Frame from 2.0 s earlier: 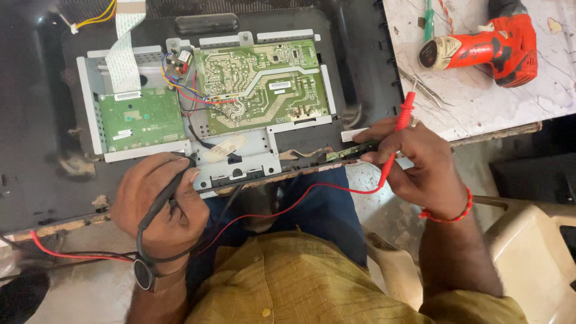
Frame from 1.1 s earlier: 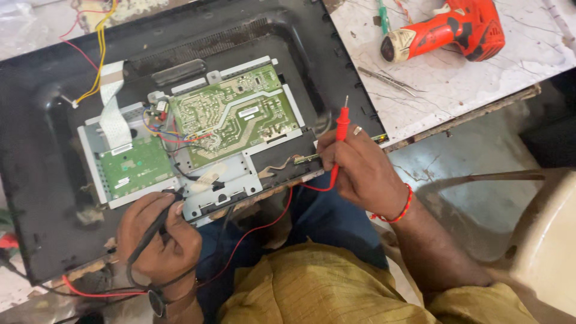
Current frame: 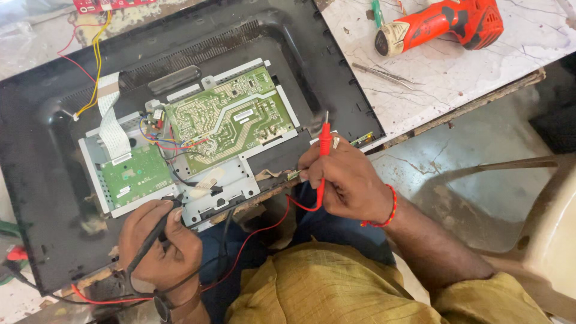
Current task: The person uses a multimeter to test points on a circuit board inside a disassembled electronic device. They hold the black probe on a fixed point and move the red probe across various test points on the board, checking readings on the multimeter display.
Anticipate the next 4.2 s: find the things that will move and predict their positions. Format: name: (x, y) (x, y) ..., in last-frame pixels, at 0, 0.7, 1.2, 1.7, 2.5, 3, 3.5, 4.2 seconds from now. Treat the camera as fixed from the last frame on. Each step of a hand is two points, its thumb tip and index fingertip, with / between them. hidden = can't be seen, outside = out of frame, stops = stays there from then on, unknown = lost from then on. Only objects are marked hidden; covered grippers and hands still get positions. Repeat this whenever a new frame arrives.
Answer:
red multimeter probe: (324, 155) (321, 156) (322, 157) (322, 156) (326, 159) (325, 158) (332, 154) (338, 155)

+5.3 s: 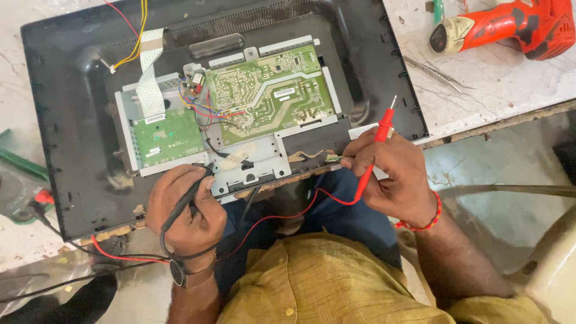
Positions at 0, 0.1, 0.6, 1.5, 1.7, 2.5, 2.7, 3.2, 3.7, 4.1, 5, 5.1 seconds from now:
red multimeter probe: (378, 141) (379, 140) (375, 142) (376, 138) (377, 137) (376, 130) (373, 130) (369, 136) (422, 114) (401, 54) (301, 34) (299, 38)
black multimeter probe: (184, 201) (184, 200) (183, 200) (188, 192) (189, 192) (190, 198) (189, 197) (189, 195) (190, 195) (193, 195) stops
narrow green button circuit board: (340, 158) (339, 157) (336, 157) (337, 148) (337, 148) (339, 145) (337, 146) (339, 143) (341, 171) stops
right hand: (353, 164)/(363, 170) (350, 163)/(363, 168) (345, 162)/(357, 167) (345, 160)/(356, 162) (345, 159)/(354, 161) (350, 158)/(354, 159) (344, 156)/(352, 159) (339, 153)/(350, 157) (394, 130)/(390, 112) (391, 51)/(391, 39) (286, 25)/(297, 39) (281, 33)/(294, 44)

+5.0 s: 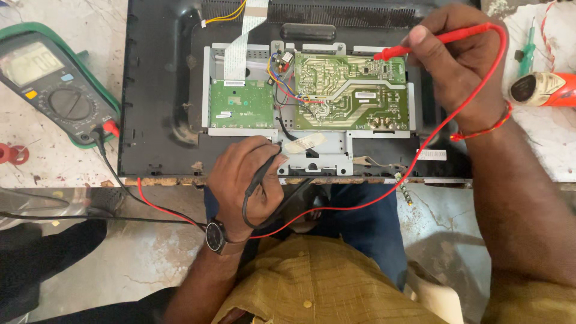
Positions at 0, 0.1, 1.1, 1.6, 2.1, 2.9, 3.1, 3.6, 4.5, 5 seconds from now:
red multimeter probe: (421, 44) (419, 47) (388, 45) (391, 46) (402, 50) (420, 83) (414, 82) (407, 63) (392, 56) (392, 57)
black multimeter probe: (261, 174) (262, 173) (262, 170) (267, 169) (261, 172) (273, 162) (273, 165) (263, 173) (261, 177) (261, 179)
left hand: (276, 155)/(274, 149) (276, 155)/(274, 148) (278, 154)/(275, 147) (277, 156)/(277, 147) (276, 151)/(270, 141) (277, 174)/(271, 170) (276, 178)/(269, 172) (278, 160)/(265, 149) (274, 155)/(269, 147) (274, 156)/(269, 148)
right hand: (413, 31)/(412, 47) (405, 37)/(407, 51) (371, 45)/(384, 52) (371, 46)/(382, 50) (390, 53)/(393, 60) (399, 78)/(404, 89) (401, 79)/(406, 90) (392, 65)/(398, 74) (374, 56)/(378, 62) (374, 56)/(380, 64)

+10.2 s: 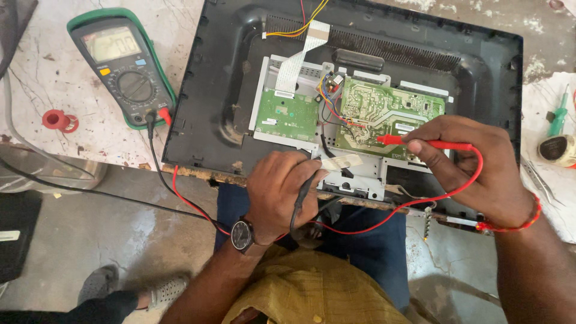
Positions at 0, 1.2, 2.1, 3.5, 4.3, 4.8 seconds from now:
red multimeter probe: (419, 142) (417, 138) (417, 152) (413, 152) (417, 143) (416, 143)
right hand: (412, 146)/(411, 140) (409, 142)/(408, 141) (413, 156)/(409, 151) (404, 155)/(405, 149) (409, 146)/(408, 141) (406, 146)/(406, 141)

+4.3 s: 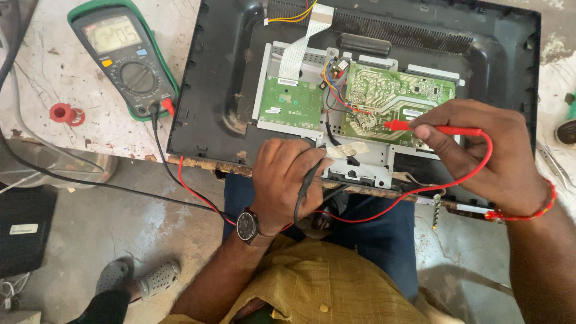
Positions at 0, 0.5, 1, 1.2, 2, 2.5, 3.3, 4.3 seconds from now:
red multimeter probe: (428, 129) (427, 129) (475, 106) (509, 102) (500, 117) (492, 119) (484, 118) (481, 121)
right hand: (419, 133)/(419, 126) (416, 132)/(417, 127) (461, 103)/(464, 101) (504, 102)/(501, 100) (503, 112)/(496, 109) (492, 112)/(486, 115) (482, 112)/(479, 114) (480, 114)/(477, 117)

